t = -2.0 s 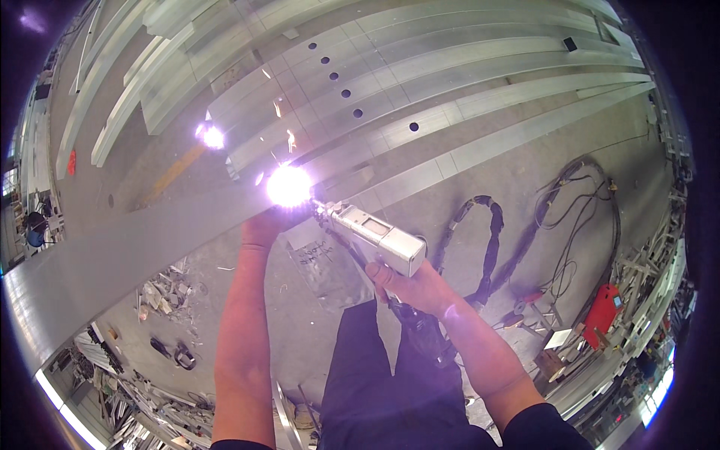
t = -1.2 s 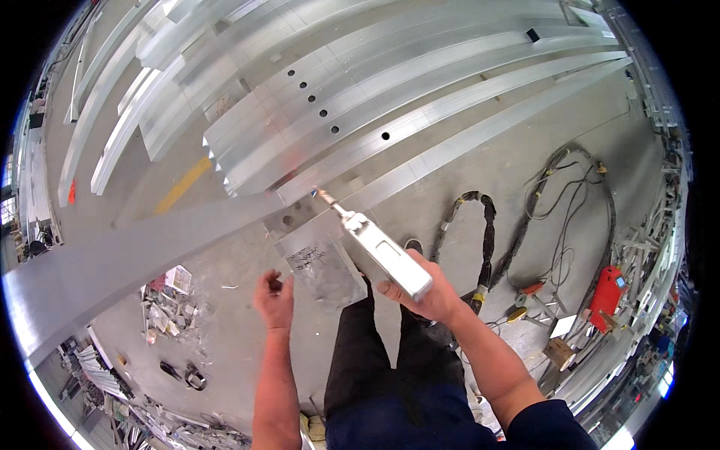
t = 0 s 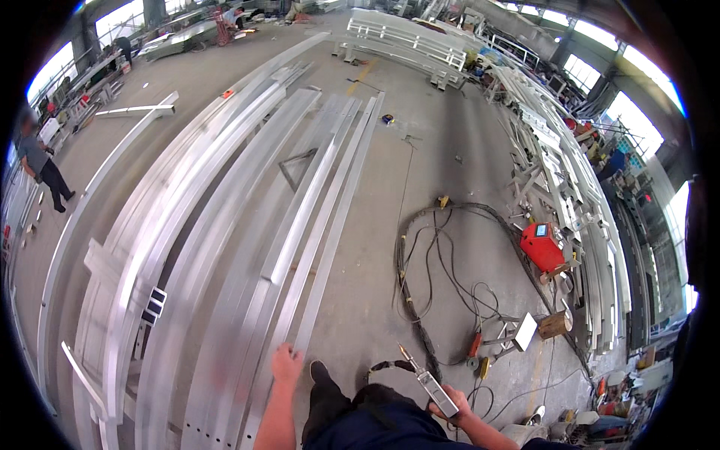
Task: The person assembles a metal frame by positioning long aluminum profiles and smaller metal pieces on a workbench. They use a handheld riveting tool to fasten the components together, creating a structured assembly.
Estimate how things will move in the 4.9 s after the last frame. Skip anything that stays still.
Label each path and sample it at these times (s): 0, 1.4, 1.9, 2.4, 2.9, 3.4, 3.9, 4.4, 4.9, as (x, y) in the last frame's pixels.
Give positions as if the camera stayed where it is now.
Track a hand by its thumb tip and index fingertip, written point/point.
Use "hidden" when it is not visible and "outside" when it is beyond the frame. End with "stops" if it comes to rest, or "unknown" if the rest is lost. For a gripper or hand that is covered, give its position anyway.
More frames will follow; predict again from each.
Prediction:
silver handheld welding gun: (434, 390) (448, 224) (440, 183) (442, 155) (437, 143) (432, 137) (432, 131) (448, 146) (450, 146)
long aluminum square tube with drilled holes: (302, 276) (302, 276) (322, 247) (321, 224) (328, 204) (335, 183) (351, 126) stops
long plain aluminum bar: (326, 259) (326, 259) (326, 259) (326, 259) (326, 259) (326, 259) (326, 259) (326, 259) (378, 134)
left hand: (299, 352)/(290, 347) (305, 286)/(293, 279) (335, 214)/(323, 205) (337, 199)/(327, 195) (334, 204)/(323, 198) (334, 210)/(322, 207) (345, 176)/(337, 177) (388, 131)/(383, 124) (404, 124)/(398, 122)
right hand: (431, 407)/(439, 394) (444, 234)/(445, 230) (436, 190)/(440, 192) (438, 161)/(441, 163) (433, 147)/(436, 150) (428, 140)/(430, 142) (427, 134)/(428, 137) (441, 150)/(441, 151) (445, 150)/(446, 152)

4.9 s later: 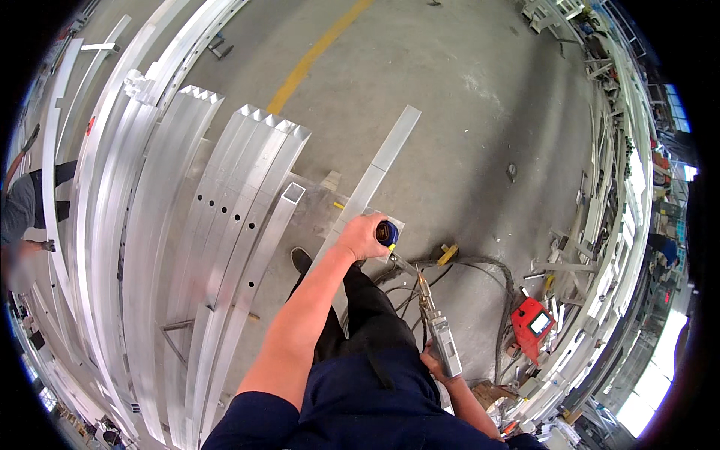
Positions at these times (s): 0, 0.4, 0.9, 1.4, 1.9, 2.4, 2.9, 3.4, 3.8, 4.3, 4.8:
silver handheld welding gun: (443, 341) (444, 342) (435, 341) (436, 334) (436, 329) (410, 306) (423, 324) (465, 308) (455, 309) stops
blue and yellow tape measure: (386, 233) (384, 245) (383, 258) stops
short aluminum square tube: (197, 371) (197, 371) (197, 371) (197, 371) (197, 371) (163, 386) (83, 359) (130, 225) (157, 213) (172, 223) (179, 225)
long plain aluminum bar: (321, 256) (307, 290) (280, 337) stops
left hand: (389, 249)/(385, 221) (384, 261)/(388, 231) (267, 272)/(253, 263) (276, 269)/(263, 264) (187, 358)/(203, 356) (151, 393)/(148, 378) (75, 349)/(65, 333) (199, 204)/(181, 176) (249, 197)/(232, 176) (262, 193)/(245, 181) (278, 194)/(249, 180)
right hand: (421, 356)/(425, 350) (420, 356)/(425, 348) (416, 352)/(419, 347) (416, 350)/(419, 340) (416, 348)/(417, 340) (393, 330)/(394, 316) (409, 341)/(411, 328) (445, 339)/(445, 304) (436, 326)/(440, 310) (437, 326)/(441, 308) (438, 320)/(439, 301)

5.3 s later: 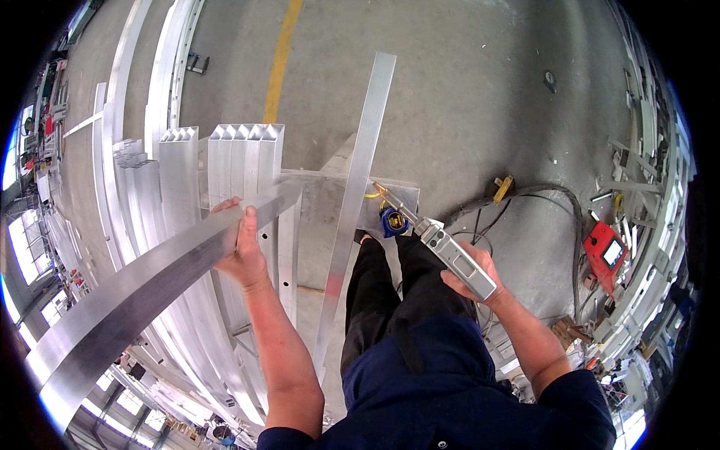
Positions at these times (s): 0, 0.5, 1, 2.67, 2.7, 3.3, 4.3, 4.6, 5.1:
silver handheld welding gun: (454, 258) (449, 260) (409, 290) (262, 292) stops
short aluminum square tube: (180, 261) (181, 250) (186, 235) (172, 171) (172, 174) (170, 158) (176, 169) (179, 173) (181, 193)
left hand: (251, 207)/(226, 206) (257, 205)/(237, 198) (264, 215)/(245, 197) (266, 217)/(260, 208) (266, 217)/(259, 206) (265, 216)/(262, 214) (269, 218)/(261, 209) stops
right hand: (447, 273)/(452, 258) (442, 276)/(448, 259) (415, 304)/(420, 273) (288, 291)/(285, 270) (284, 291)/(281, 270) (291, 262)/(287, 244) (302, 215)/(305, 207) (298, 296)/(290, 280) (289, 297)/(282, 278)

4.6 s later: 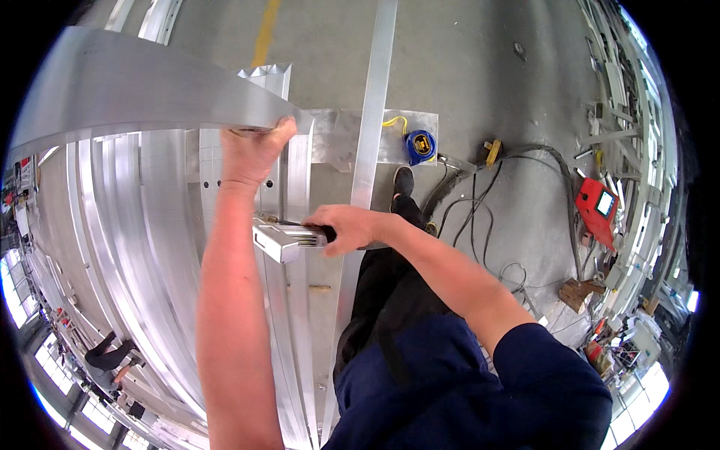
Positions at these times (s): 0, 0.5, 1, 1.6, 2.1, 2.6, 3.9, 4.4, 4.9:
silver handheld welding gun: (278, 238) (274, 244) (343, 213) (325, 201) stops
short aluminum square tube: (180, 90) (219, 90) (188, 92) (184, 94) (175, 97) (183, 95) (174, 114) (177, 110) (167, 116)
right hand: (321, 248)/(307, 232) (306, 255)/(296, 233) (376, 233)/(374, 201) (356, 220)/(362, 193) (356, 217)/(365, 194) (360, 220)/(370, 197) (358, 221)/(366, 199) (351, 219)/(364, 199) (358, 220)/(369, 197)

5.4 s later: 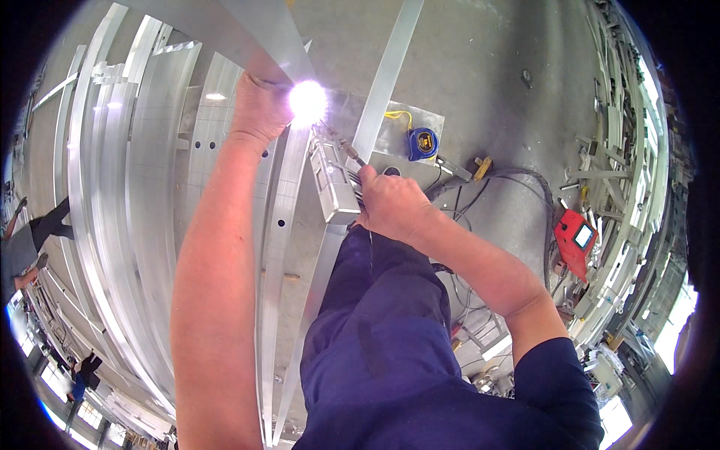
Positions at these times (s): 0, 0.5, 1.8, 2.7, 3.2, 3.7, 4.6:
silver handheld welding gun: (333, 180) (371, 215) (402, 246) (399, 218) (419, 220) (385, 238) (326, 308)
short aluminum square tube: (236, 25) (227, 8) hidden hidden hidden hidden hidden
long plain aluminum bar: (322, 272) (322, 272) (322, 272) (322, 272) (322, 272) (322, 272) (304, 365)
left hand: (307, 79)/(303, 70) (299, 104)/(293, 77) (283, 115)/(281, 110) (315, 321)/(315, 317) (350, 337)/(336, 334) (312, 336)/(297, 334) (309, 344)/(307, 341)
right hand: (360, 212)/(376, 185) (399, 245)/(399, 206) (421, 266)/(420, 236) (412, 231)/(409, 224) (432, 237)/(423, 236) (397, 259)/(409, 257) (345, 322)/(344, 314)

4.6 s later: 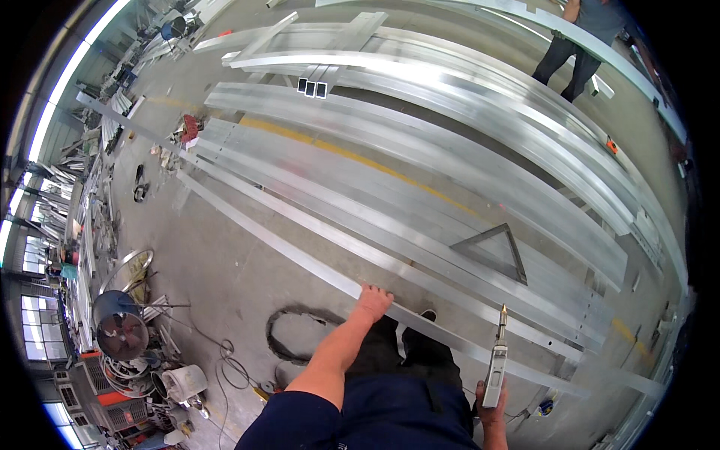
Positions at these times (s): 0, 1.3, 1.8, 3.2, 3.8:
silver handheld welding gun: (496, 371) (367, 353) (385, 376) (434, 447) outside
long aluminum square tube with drilled holes: (354, 246) (417, 275) (440, 298) (501, 428) (540, 403)
short aluminum square tube: (632, 380) (646, 383) (658, 344) hidden hidden
long plain aluminum bar: (358, 291) (477, 343) stops
left hand: (384, 302)/(384, 299) (307, 217)/(313, 212) (291, 238)/(300, 234) outside/(252, 448) (100, 410)/(118, 433)
right hand: (479, 385)/(488, 385) (347, 367)/(371, 364) (357, 387)/(385, 391) (410, 449)/(463, 446) outside

